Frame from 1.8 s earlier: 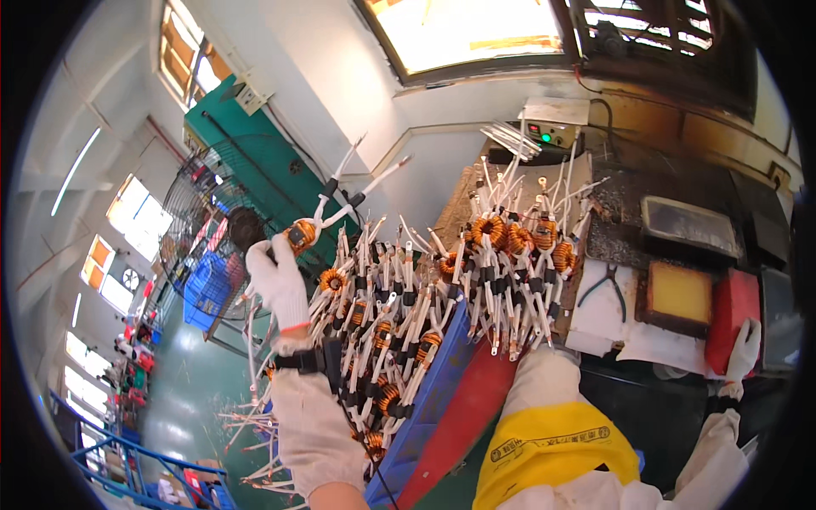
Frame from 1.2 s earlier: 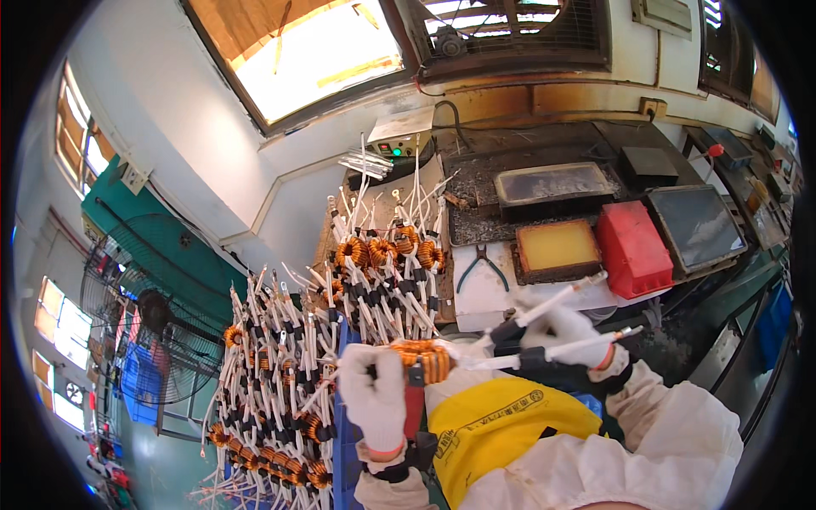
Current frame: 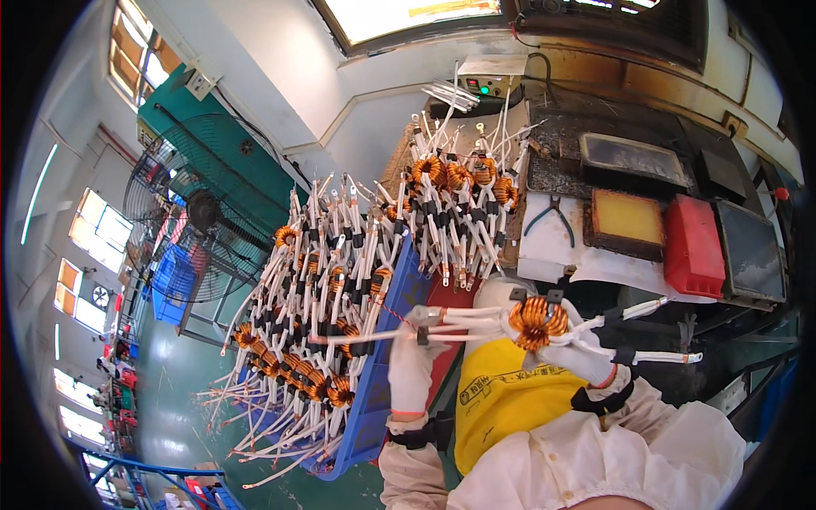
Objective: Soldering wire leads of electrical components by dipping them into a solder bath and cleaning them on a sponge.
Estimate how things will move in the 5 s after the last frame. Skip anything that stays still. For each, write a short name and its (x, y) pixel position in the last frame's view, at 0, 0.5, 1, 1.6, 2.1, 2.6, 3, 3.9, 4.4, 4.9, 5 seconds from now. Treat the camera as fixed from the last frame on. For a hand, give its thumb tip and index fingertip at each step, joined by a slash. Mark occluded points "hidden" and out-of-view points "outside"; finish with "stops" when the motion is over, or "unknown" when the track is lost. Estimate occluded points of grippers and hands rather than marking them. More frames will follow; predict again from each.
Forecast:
copper toroidal coil with white wire leads: (538, 321) (559, 298) (534, 294) (579, 266) (585, 282) (593, 278) (599, 274) (582, 285) (582, 289) (578, 293) (575, 299)
left hand: (405, 326)/(417, 315) (391, 283)/(393, 271) (362, 293)/(376, 286) (370, 280)/(382, 263) (437, 290)/(456, 279) (420, 305)/(428, 289) (422, 317)/(428, 292) (436, 317)/(413, 287) (492, 311)/(495, 297) (524, 321)/(524, 310) (527, 315)/(525, 304)
right hand: (527, 354)/(530, 315) (552, 324)/(553, 298) (542, 312)/(535, 306) (597, 276)/(580, 251) (598, 294)/(584, 282) (605, 290)/(590, 278) (611, 288)/(598, 277) (598, 294)/(586, 277) (590, 309)/(575, 297) (570, 327)/(573, 294) (568, 329)/(573, 296)

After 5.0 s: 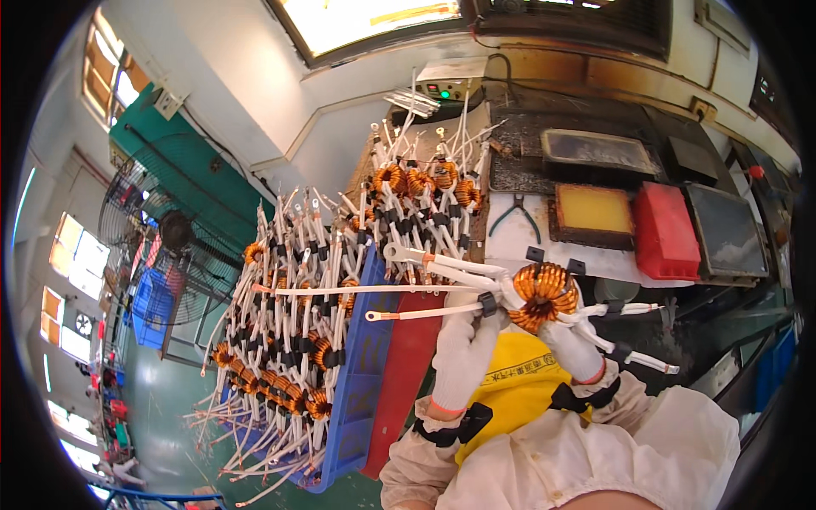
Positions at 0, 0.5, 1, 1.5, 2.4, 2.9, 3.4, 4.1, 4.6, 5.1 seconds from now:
copper toroidal coil with white wire leads: (543, 297) (528, 302) (565, 314) (587, 308) (620, 306) (622, 293) (631, 275) (657, 257) (654, 251) (647, 250)
left hand: (494, 317)/(492, 306) (490, 322)/(491, 308) (465, 304)/(484, 300) (494, 300)/(503, 291) (383, 284)/(403, 284) (459, 272)/(479, 275) (608, 319)/(616, 331) (597, 277)/(599, 287) (580, 253)/(587, 265) (572, 251)/(581, 262)
right hand: (539, 327)/(542, 295) (530, 325)/(526, 303) (558, 337)/(560, 304) (588, 331)/(578, 318) (639, 310)/(605, 290) (630, 310)/(618, 291) (620, 297)/(627, 279) (646, 270)/(656, 266) (643, 256)/(652, 253) (636, 255)/(644, 253)

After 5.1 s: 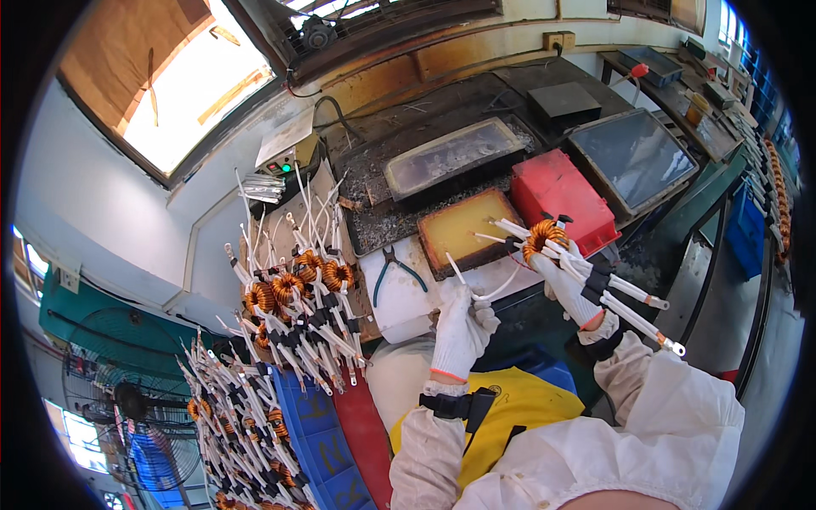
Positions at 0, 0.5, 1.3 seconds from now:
copper toroidal coil with white wire leads: (546, 244) (549, 242) (538, 154)
left hand: (460, 288)/(475, 293) (463, 291)/(479, 295) (342, 410)/(341, 406)
right hand: (534, 255)/(544, 245) (542, 250)/(547, 241) (553, 139)/(545, 151)

